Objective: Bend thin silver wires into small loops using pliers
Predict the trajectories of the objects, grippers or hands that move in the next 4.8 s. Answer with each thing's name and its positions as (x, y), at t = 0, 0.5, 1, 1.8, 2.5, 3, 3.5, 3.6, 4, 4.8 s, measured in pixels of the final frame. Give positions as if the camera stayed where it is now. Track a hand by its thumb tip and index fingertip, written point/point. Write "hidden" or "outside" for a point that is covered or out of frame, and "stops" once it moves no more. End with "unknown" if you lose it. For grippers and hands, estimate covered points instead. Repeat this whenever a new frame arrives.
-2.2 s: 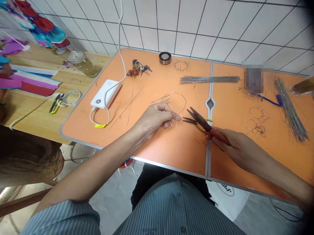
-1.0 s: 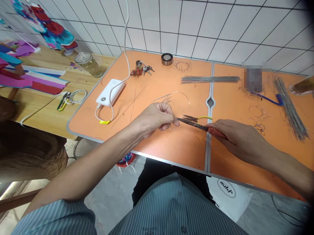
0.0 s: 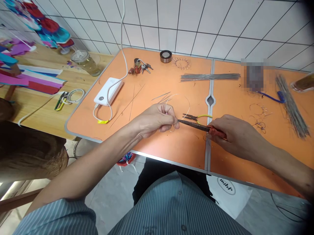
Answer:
red-handled long-nose pliers: (209, 129) (209, 130) (207, 128) (200, 126) (201, 128) (201, 128) (200, 129) stops
thin silver wire loop: (178, 105) (177, 106) (179, 100) (176, 99) (177, 103) stops
left hand: (174, 124)/(171, 121) (174, 124)/(172, 122) (180, 113)/(175, 115) (172, 109)/(171, 117) (174, 108)/(170, 116) (175, 108)/(170, 117) (174, 109)/(168, 117) (174, 109)/(168, 117) (174, 109)/(168, 117) (177, 109)/(169, 117)
right hand: (208, 132)/(221, 138) (208, 132)/(218, 139) (208, 130)/(220, 136) (202, 129)/(206, 135) (203, 131)/(206, 137) (203, 131)/(209, 138) (202, 131)/(209, 140) (201, 131)/(210, 140) (202, 132)/(211, 141) (199, 133)/(203, 142)

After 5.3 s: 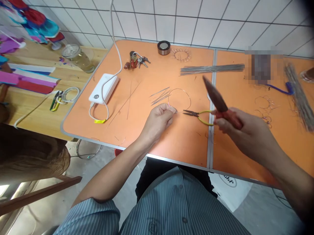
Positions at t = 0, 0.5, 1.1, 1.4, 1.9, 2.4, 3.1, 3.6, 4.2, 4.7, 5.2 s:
red-handled long-nose pliers: (225, 112) (232, 85) (235, 84) (234, 84) (228, 108) (209, 128) (208, 126) (209, 127) (209, 127) (207, 129) (207, 128)
thin silver wire loop: (180, 100) (196, 106) (198, 107) (197, 106) (183, 97) (183, 97) (182, 98) (183, 98) (185, 98) (183, 100) (182, 99)
left hand: (178, 108)/(170, 116) (195, 119)/(191, 123) (195, 122)/(192, 125) (191, 116)/(191, 125) (178, 106)/(182, 113) (179, 104)/(182, 111) (178, 105)/(181, 112) (180, 106)/(180, 117) (183, 107)/(180, 118) (181, 108)/(179, 117) (178, 107)/(178, 118)
right hand: (214, 118)/(215, 122) (202, 98)/(205, 91) (203, 99)/(208, 89) (202, 99)/(207, 91) (220, 114)/(218, 117) (214, 130)/(207, 122) (213, 128)/(207, 122) (213, 128)/(209, 126) (211, 129)/(210, 133) (209, 131)/(214, 139) (208, 131)/(214, 138)

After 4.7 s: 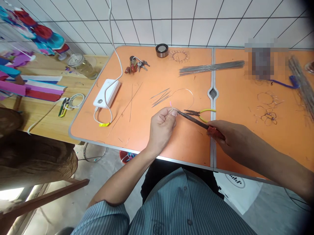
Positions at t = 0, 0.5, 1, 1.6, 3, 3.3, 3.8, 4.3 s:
red-handled long-nose pliers: (208, 127) (208, 126) (209, 127) (210, 126) (272, 112) stops
thin silver wire loop: (182, 100) (181, 99) (182, 101) (182, 99) (204, 104) (205, 100) (205, 91) (199, 92)
left hand: (181, 108)/(180, 117) (177, 107)/(178, 117) (181, 111)/(180, 116) (180, 110)/(181, 113) (202, 108)/(198, 113) (202, 92)/(196, 91) (203, 87)/(195, 90) (197, 93)/(195, 98)
right hand: (210, 130)/(216, 138) (210, 130)/(216, 137) (212, 130)/(218, 137) (214, 129)/(213, 133) (206, 101)/(202, 89) (217, 91)/(212, 85) (212, 91)/(211, 89) (205, 97)/(203, 92)

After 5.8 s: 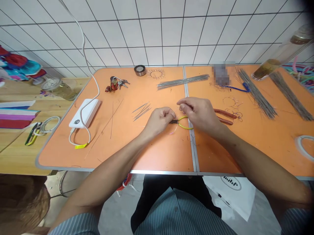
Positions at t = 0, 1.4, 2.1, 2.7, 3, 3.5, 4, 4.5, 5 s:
thin silver wire loop: (177, 119) (171, 124) (176, 114) (171, 109) (170, 109) (169, 110) (169, 110) (166, 111) (166, 111)
left hand: (176, 114)/(175, 120) (180, 112)/(174, 118) (171, 105)/(171, 110) (164, 101)/(165, 106) (164, 103)/(164, 106) (164, 103)/(164, 107) (166, 105)/(165, 108) (135, 104)/(137, 104) (137, 109)/(139, 110)
right hand: (183, 106)/(177, 108) (179, 107)/(176, 108) (181, 101)/(184, 102) (181, 104)/(182, 105) (179, 110)/(175, 105) (179, 109)/(175, 107) (182, 106)/(175, 106) (180, 94)/(176, 92) (187, 97)/(183, 95)

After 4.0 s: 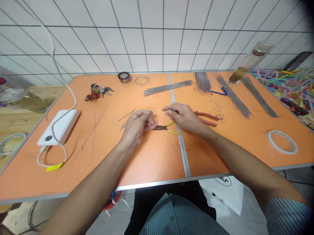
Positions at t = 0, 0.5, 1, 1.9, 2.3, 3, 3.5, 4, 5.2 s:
short silver wire piece: hidden hidden hidden hidden (129, 110) (154, 111) (165, 105) (157, 112) (147, 117)
left hand: (153, 112)/(152, 114) (121, 112)/(123, 112) (123, 117)/(125, 118) (123, 115)/(125, 118) (126, 108)/(127, 110) (159, 114)/(152, 118) (126, 117)/(128, 117) (159, 114)/(156, 116) (151, 110)/(151, 112)
right hand: (169, 112)/(162, 112) (167, 100)/(163, 98) (174, 102)/(170, 101) (172, 103)/(169, 102) (172, 103)/(167, 102) (155, 108)/(158, 110) (164, 101)/(166, 104) (156, 107)/(158, 109) (173, 126)/(174, 129)

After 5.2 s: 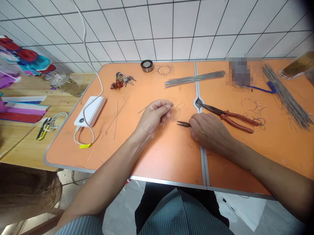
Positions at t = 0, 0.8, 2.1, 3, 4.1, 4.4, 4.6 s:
small yellow-handled pliers: (188, 125) (197, 117) (196, 118) (196, 119) stops
short silver wire piece: (167, 112) (179, 110) (182, 112) stops
left hand: (173, 105)/(172, 107) (181, 110)/(179, 111) (184, 113)/(184, 116) stops
right hand: (194, 126)/(194, 129) (193, 121)/(188, 121) (194, 122)/(194, 121) (194, 122)/(197, 126) (196, 122)/(203, 133) (195, 123)/(208, 135) (194, 122)/(207, 135)

